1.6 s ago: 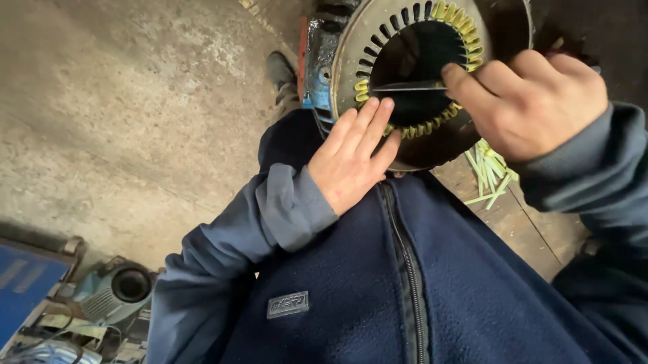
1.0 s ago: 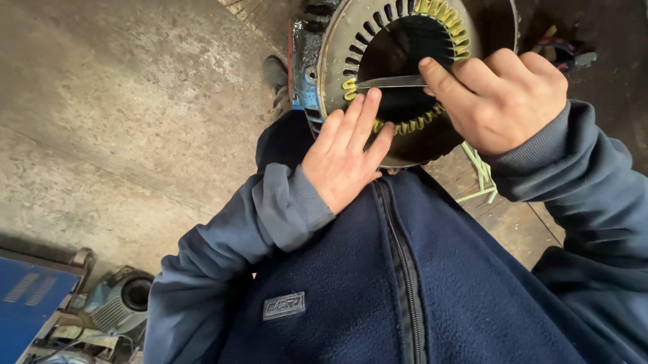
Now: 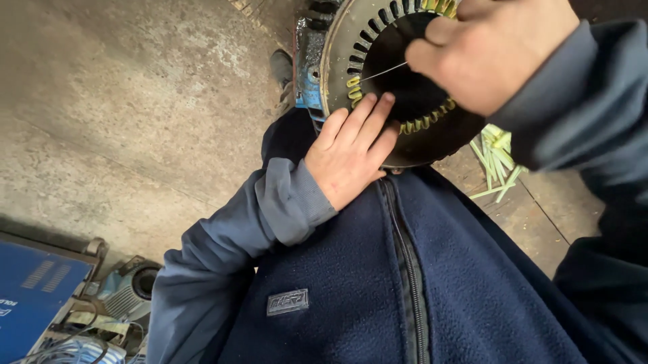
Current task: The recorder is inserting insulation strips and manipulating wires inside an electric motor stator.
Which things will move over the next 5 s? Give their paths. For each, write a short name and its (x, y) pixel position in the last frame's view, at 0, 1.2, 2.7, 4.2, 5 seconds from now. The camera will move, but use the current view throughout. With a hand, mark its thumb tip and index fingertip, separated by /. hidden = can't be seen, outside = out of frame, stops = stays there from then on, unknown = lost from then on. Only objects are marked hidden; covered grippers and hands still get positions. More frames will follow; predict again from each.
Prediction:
knife with a thin steel blade and dark handle: (403, 65) (356, 75) (440, 94) (411, 81) hidden
left hand: (379, 171)/(392, 122) (377, 182)/(392, 139) (365, 115)/(377, 86) (358, 112)/(380, 75) (360, 112)/(385, 70)
right hand: (438, 60)/(447, 54) (377, 87)/(385, 77) (458, 107)/(464, 107) (418, 93)/(447, 84) (424, 84)/(435, 84)

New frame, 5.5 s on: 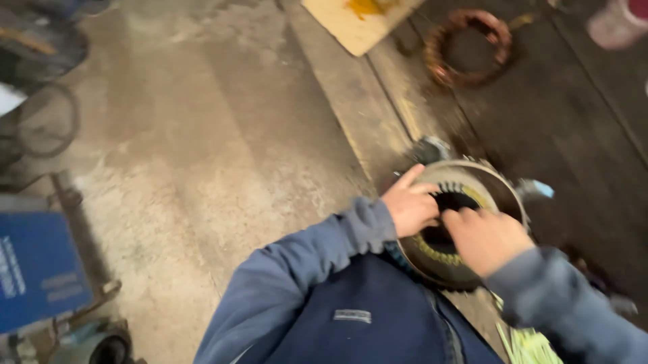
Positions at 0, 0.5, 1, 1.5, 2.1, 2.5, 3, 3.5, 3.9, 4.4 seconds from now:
knife with a thin steel blade and dark handle: hidden hidden hidden (460, 235) (446, 238) (459, 254) (478, 278) (500, 305) (477, 261) (481, 235)
left hand: (426, 227)/(426, 217) (432, 228)/(445, 219) (423, 233)/(447, 223) (426, 243)/(433, 201) (417, 244)/(440, 211) (415, 243)/(437, 209) (409, 243)/(438, 217) (413, 244)/(434, 216) (478, 305)/(522, 305) (418, 233)/(419, 201)
right hand: (459, 232)/(459, 226) (469, 232)/(463, 225) (463, 243)/(472, 238) (477, 257)/(481, 252) (455, 256)/(463, 253) (447, 251)/(453, 249) (454, 255)/(453, 251) (507, 328)/(515, 313) (498, 299)/(504, 284) (489, 244)/(492, 236)

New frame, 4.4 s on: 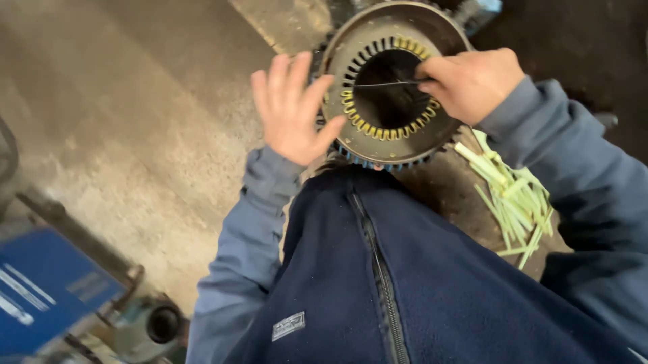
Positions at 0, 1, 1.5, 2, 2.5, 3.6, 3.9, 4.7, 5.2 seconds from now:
knife with a thin steel blade and dark handle: (413, 82) (389, 75) (388, 79) (387, 83) (386, 87) (361, 106) (355, 96) (347, 99) (359, 91)
left hand: (339, 113)/(321, 73) (315, 110)/(324, 77) (314, 112)/(315, 63) (304, 122)/(297, 69) (307, 119)/(303, 72) (299, 102)/(301, 53) (300, 99)/(300, 53) (347, 166)/(356, 149) (348, 155)/(353, 130)
right hand: (425, 89)/(426, 78) (405, 80)/(399, 68) (354, 93)/(354, 81) (357, 102)/(365, 91) (403, 95)/(396, 80) (390, 117)/(365, 94) (381, 102)/(355, 82) (374, 102)/(346, 82) (370, 96)/(364, 79)

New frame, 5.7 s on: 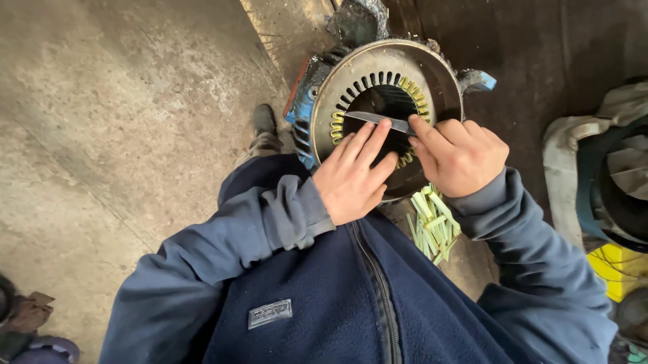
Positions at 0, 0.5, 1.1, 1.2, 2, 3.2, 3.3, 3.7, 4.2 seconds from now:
knife with a thin steel blade and dark handle: (405, 126) (405, 125) (394, 115) (395, 116) (457, 134) (375, 273) (374, 273) (371, 272) (457, 265)
left hand: (381, 185)/(391, 153) (384, 183)/(392, 150) (381, 183)/(388, 157) (380, 186)/(386, 166) (357, 129)/(360, 91) (417, 277)/(446, 254) (408, 275)/(428, 247) (393, 281)/(408, 252) (316, 226)/(329, 201)
right hand: (416, 139)/(413, 118) (418, 140)/(412, 118) (395, 125)/(406, 121) (392, 125)/(409, 123) (461, 142)/(461, 142) (373, 281)/(376, 275) (373, 281)/(377, 274) (371, 281)/(372, 269) (462, 270)/(463, 265)

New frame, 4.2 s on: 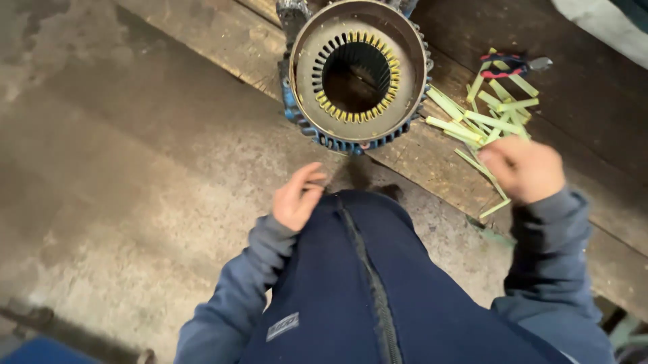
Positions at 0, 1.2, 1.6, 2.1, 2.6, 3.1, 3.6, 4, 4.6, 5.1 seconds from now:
knife with a thin steel blade and dark handle: (476, 155) (354, 44) (351, 45) (346, 52) (349, 51) (353, 55) (344, 58) (345, 47) (345, 25) hidden
left hand: (316, 190)/(315, 164) (343, 74)/(323, 44) (330, 76)/(329, 43) (328, 79)/(327, 50) (328, 83)/(328, 53) (327, 86)/(320, 53) (324, 87)/(320, 56) (327, 90)/(321, 57) (326, 88)/(319, 58) (327, 75)/(313, 45)
right hand: (483, 156)/(483, 152) (355, 48)/(370, 35) (355, 51)/(367, 39) (349, 59)/(362, 46) (355, 57)/(368, 48) (359, 58)/(370, 49) (361, 55)/(367, 52) (349, 62)/(356, 61) (360, 30)/(369, 5) (335, 39)/(341, 30)

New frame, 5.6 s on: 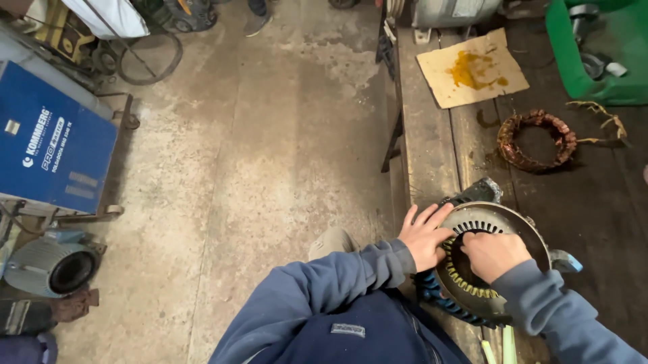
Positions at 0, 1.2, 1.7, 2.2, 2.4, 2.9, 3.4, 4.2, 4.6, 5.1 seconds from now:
knife with a thin steel blade and dark handle: hidden hidden hidden hidden hidden hidden hidden (490, 275) (494, 282) (501, 287)
left hand: (438, 254)/(451, 235) (436, 247)/(451, 234) (436, 250)/(448, 237) (440, 247)/(453, 234) (437, 247)/(450, 235) (437, 244)/(451, 233) (441, 248)/(452, 235) (425, 251)/(445, 242) stops
right hand: (466, 253)/(475, 251) (461, 248)/(473, 249) (457, 256)/(469, 255) (466, 253)/(475, 252) (462, 247)/(473, 247) (463, 246)/(473, 247) (471, 254)/(485, 258) (491, 286)/(507, 289) (494, 295)/(513, 301) (502, 301)/(519, 308)

